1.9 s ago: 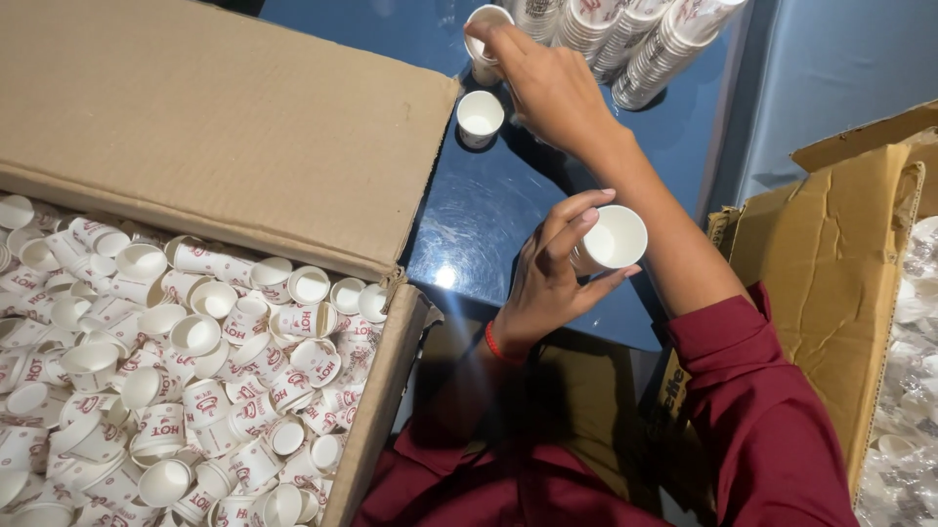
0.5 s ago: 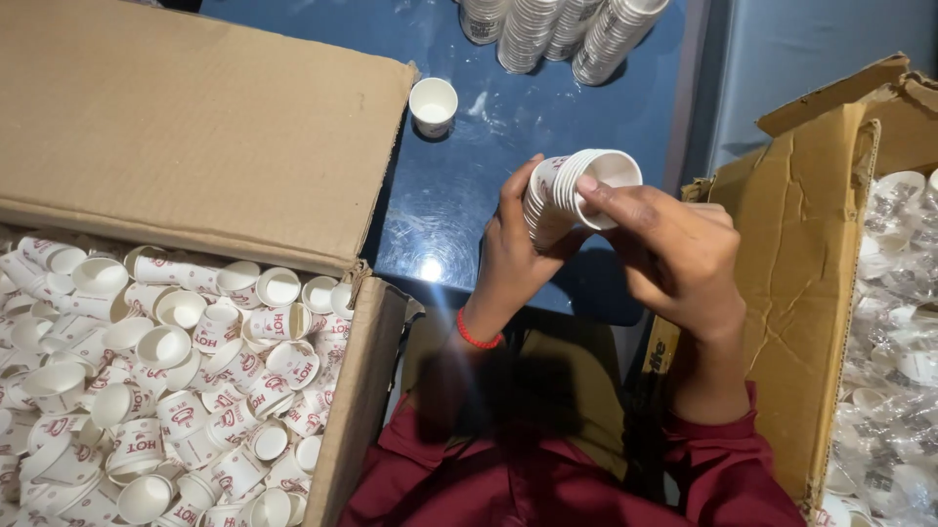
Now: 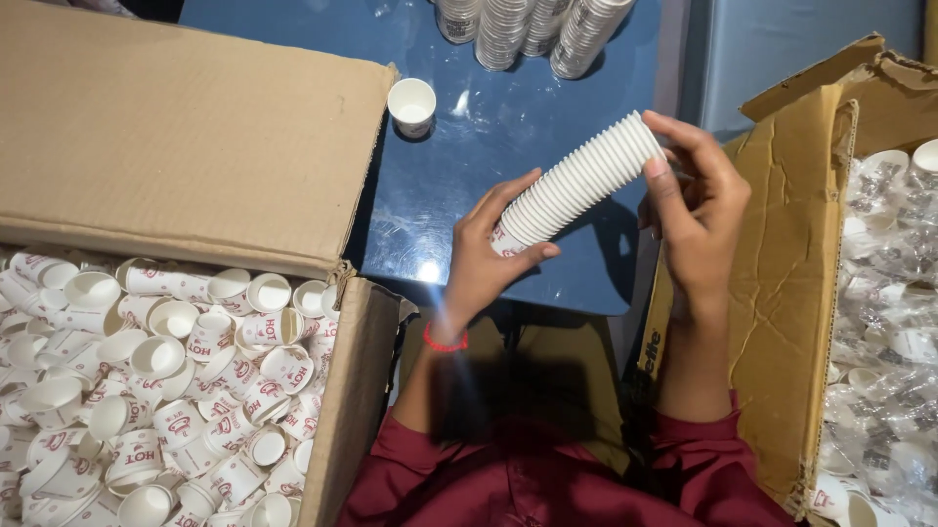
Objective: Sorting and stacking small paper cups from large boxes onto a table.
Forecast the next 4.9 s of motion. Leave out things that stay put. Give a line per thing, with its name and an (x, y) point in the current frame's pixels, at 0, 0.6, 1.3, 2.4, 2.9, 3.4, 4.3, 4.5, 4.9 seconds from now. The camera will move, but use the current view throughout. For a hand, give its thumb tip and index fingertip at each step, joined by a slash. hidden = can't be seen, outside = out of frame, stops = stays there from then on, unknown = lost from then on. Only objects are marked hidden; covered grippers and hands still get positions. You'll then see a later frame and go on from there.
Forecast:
tall stack of paper cups: (576, 183) (470, 198) (475, 201) (551, 193) (563, 193) (552, 197) (543, 194) (583, 212) (642, 207)
left hand: (562, 248)/(540, 176) (449, 203)/(472, 158) (458, 195)/(481, 163) (582, 223)/(556, 169) (592, 225)/(572, 176) (576, 220)/(561, 178) (516, 205)/(544, 175) (546, 200)/(570, 184) (490, 150)/(504, 124)
right hand: (641, 164)/(644, 124) (513, 273)/(523, 258) (524, 281)/(533, 275) unknown

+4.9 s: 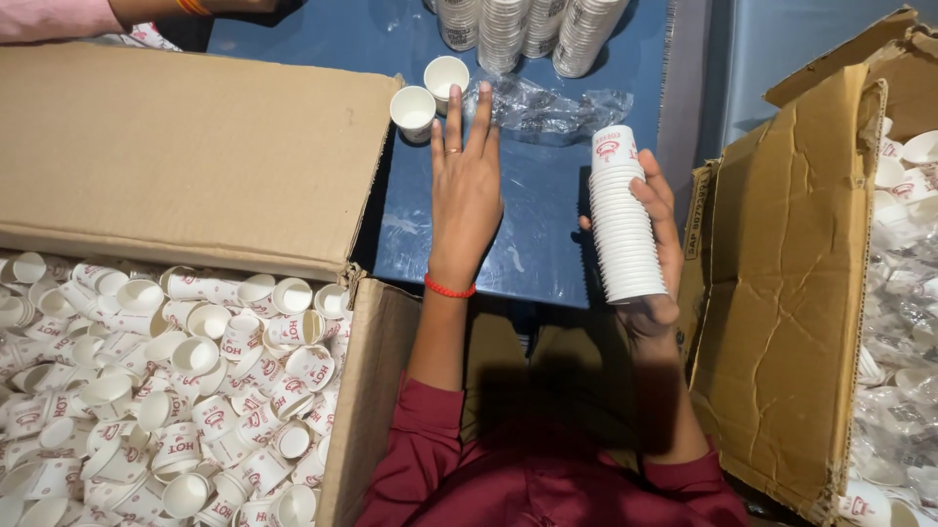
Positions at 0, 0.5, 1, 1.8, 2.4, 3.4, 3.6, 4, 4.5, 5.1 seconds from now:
tall stack of paper cups: (624, 215) (652, 217) (583, 297) (556, 256) (560, 249) (584, 202) (601, 181) (555, 198) (567, 250) (552, 228)
clear printed plastic sleeve: (554, 111) (550, 136) (561, 157) (561, 132) (567, 151) (595, 172) (602, 174) (559, 209) (591, 258) (556, 228)
left hand: (480, 163)/(492, 137) (497, 167)/(507, 151) (530, 202)/(538, 173) (549, 238)/(574, 221) (570, 265)/(583, 238) (590, 310)/(590, 290) (590, 314)/(598, 303) (588, 327)/(594, 323) (584, 259)/(572, 248) (569, 247)/(552, 209)
right hand: (670, 309)/(625, 187) (702, 282)/(671, 183) (589, 275)/(573, 244) (533, 291)/(582, 242) (541, 292)/(587, 242) (585, 252)/(625, 251) (612, 226)/(643, 224) (590, 219)/(610, 227) (660, 256)/(670, 223) (546, 250)/(555, 231)

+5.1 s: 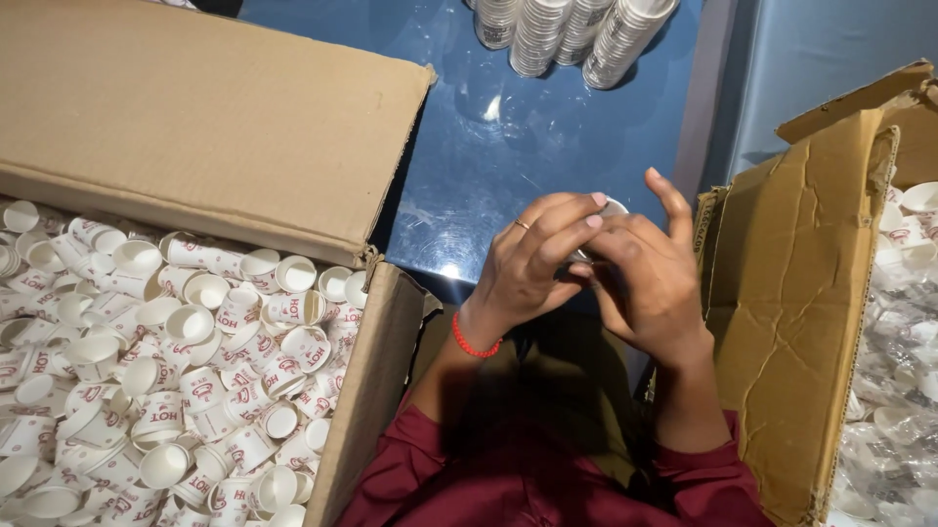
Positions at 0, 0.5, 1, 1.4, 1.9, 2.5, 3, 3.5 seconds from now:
tall stack of paper cups: (589, 234) (583, 204) (578, 93) (579, 40) stops
clear printed plastic sleeve: (594, 234) (583, 204) (578, 93) (579, 40) stops
left hand: (597, 256)/(592, 215) (516, 201)/(515, 193) (528, 205)/(486, 162) (525, 205)/(507, 178) (536, 210)/(530, 188) (533, 211)/(534, 197) stops
right hand: (576, 256)/(591, 237) (594, 233)/(682, 205) (566, 125)/(623, 48) (612, 52)/outside (895, 329)/(894, 264) (803, 369)/(810, 354) (793, 337)/(777, 335) (786, 344)/(772, 344)

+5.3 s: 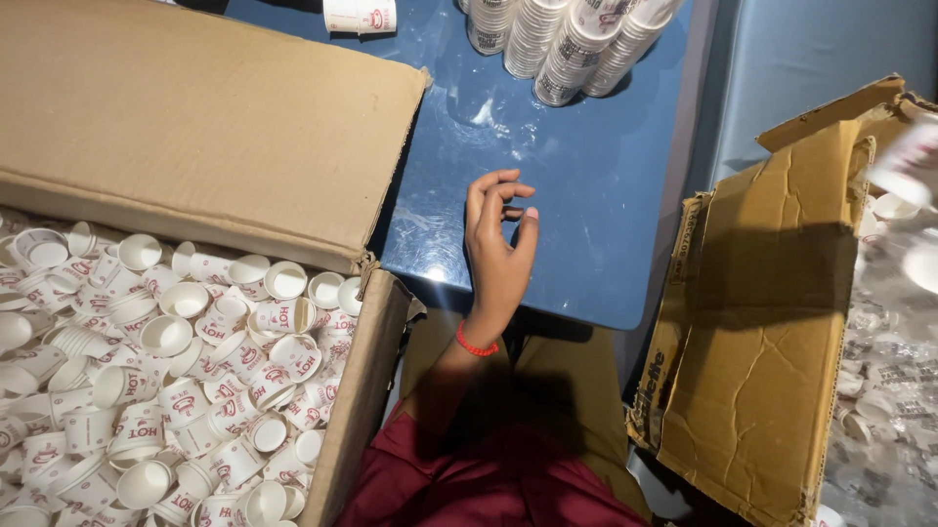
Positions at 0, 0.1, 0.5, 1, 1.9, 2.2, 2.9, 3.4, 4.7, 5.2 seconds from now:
crumpled clear plastic sleeve: hidden hidden (570, 151) (534, 161) hidden hidden hidden hidden hidden hidden
white paper cup: hidden hidden (487, 151) (507, 124) stops
handful of paper cups: hidden hidden hidden hidden hidden hidden hidden hidden (853, 181) (437, 142)
left hand: (530, 210)/(528, 193) (528, 208)/(518, 185) (518, 208)/(456, 164) (517, 208)/(458, 159) (529, 207)/(486, 165) (528, 201)/(527, 186) (544, 201)/(552, 195) (545, 199)/(553, 193) (542, 191)/(548, 181) (433, 202)/(424, 164)

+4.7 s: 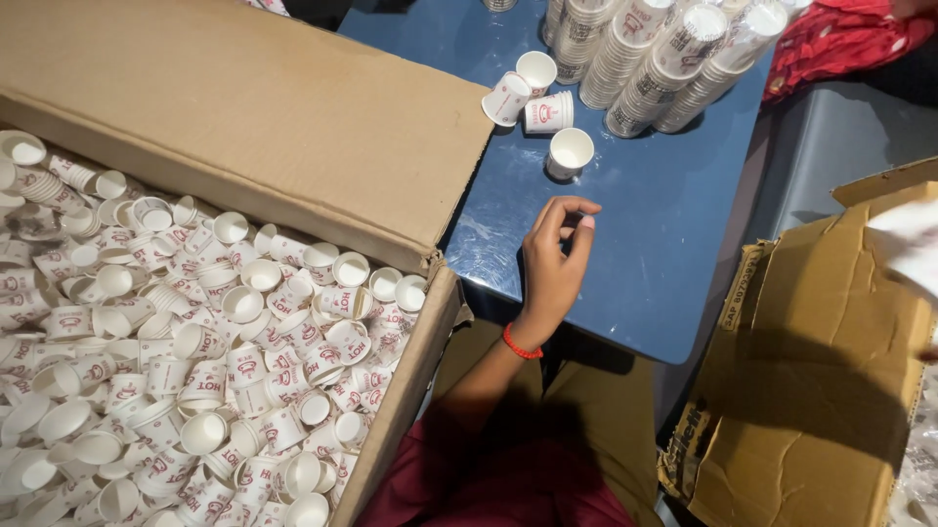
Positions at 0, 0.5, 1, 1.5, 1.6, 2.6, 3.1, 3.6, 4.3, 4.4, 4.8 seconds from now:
handful of paper cups: (906, 242) (494, 162) (530, 176) (537, 174) (539, 173) (502, 199) (505, 197) (507, 201) (483, 210) stops
short stack of paper cups: hidden hidden hidden hidden hidden (635, 224) (593, 234) (594, 209) (541, 213) (539, 212) (554, 238)
short stack of paper cups: hidden (523, 194) (557, 232) (564, 213) (568, 212) (524, 257) (527, 257) (528, 260) (514, 260) stops
short stack of paper cups: hidden hidden hidden (511, 147) (516, 143) (478, 166) stops
left hand: (587, 218)/(594, 210) (483, 217)/(478, 181) (502, 219)/(500, 168) (506, 215)/(496, 168) (511, 216)/(504, 170) (493, 210)/(526, 185) (497, 211)/(526, 185) (503, 211)/(518, 180) (479, 221)/(499, 187) stops
right hand: (793, 313)/(785, 248) (496, 229)/(499, 178) (510, 227)/(522, 191) (517, 206)/(548, 174) (521, 209)/(554, 169) (626, 240)/(641, 203) (587, 259)/(609, 227) (583, 228)/(596, 189) (559, 224)/(539, 202) (558, 224)/(539, 203) (568, 259)/(553, 235)

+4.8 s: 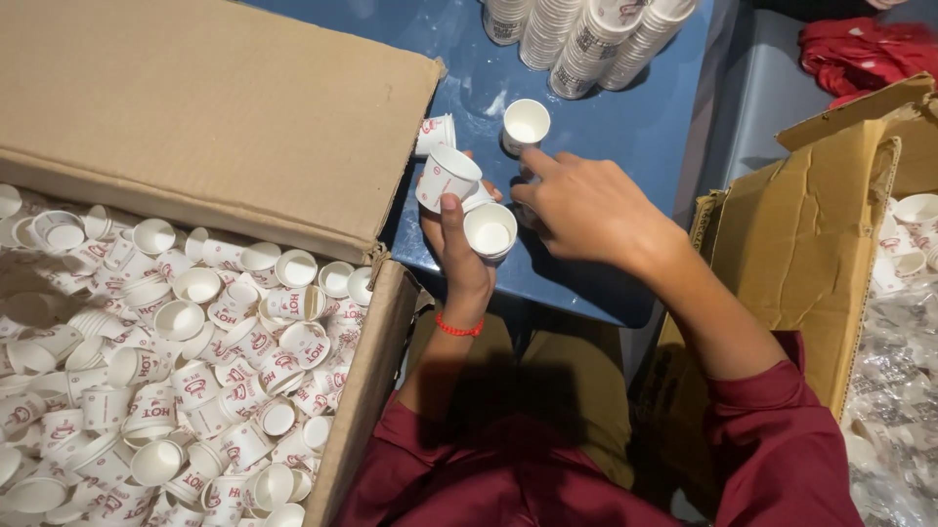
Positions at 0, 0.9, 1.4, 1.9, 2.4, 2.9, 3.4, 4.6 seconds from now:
white paper cup: (525, 126) (525, 126) (525, 126) (525, 126) (485, 121) (476, 94) (550, 59) hidden
handful of paper cups: (450, 179) (460, 178) (468, 176) (431, 196) (443, 190) (454, 169) (463, 175) (444, 175)
short stack of paper cups: (528, 205) (571, 203) stops
short stack of paper cups: (490, 231) (496, 231) (550, 231) (577, 188) hidden hidden hidden hidden
short stack of paper cups: (434, 136) (434, 136) (434, 136) (434, 136) (434, 136) (454, 113) (533, 96) hidden
short stack of paper cups: hidden hidden hidden (389, 14) (389, 14) (389, 14) (389, 14) (413, 28)
left hand: (447, 194)/(463, 156) (454, 196)/(472, 156) (463, 191)/(486, 159) (426, 211)/(450, 163) (453, 198)/(428, 167) (459, 177)/(441, 142) (467, 186)/(466, 140) (451, 189)/(441, 155)
right hand: (545, 226)/(527, 202) (543, 230)/(563, 210) (552, 257)/(565, 240) (575, 195)/(588, 181) (493, 125)/(486, 119) (461, 131)/(468, 92) (560, 101)/(552, 37) (438, 4)/(431, 1)

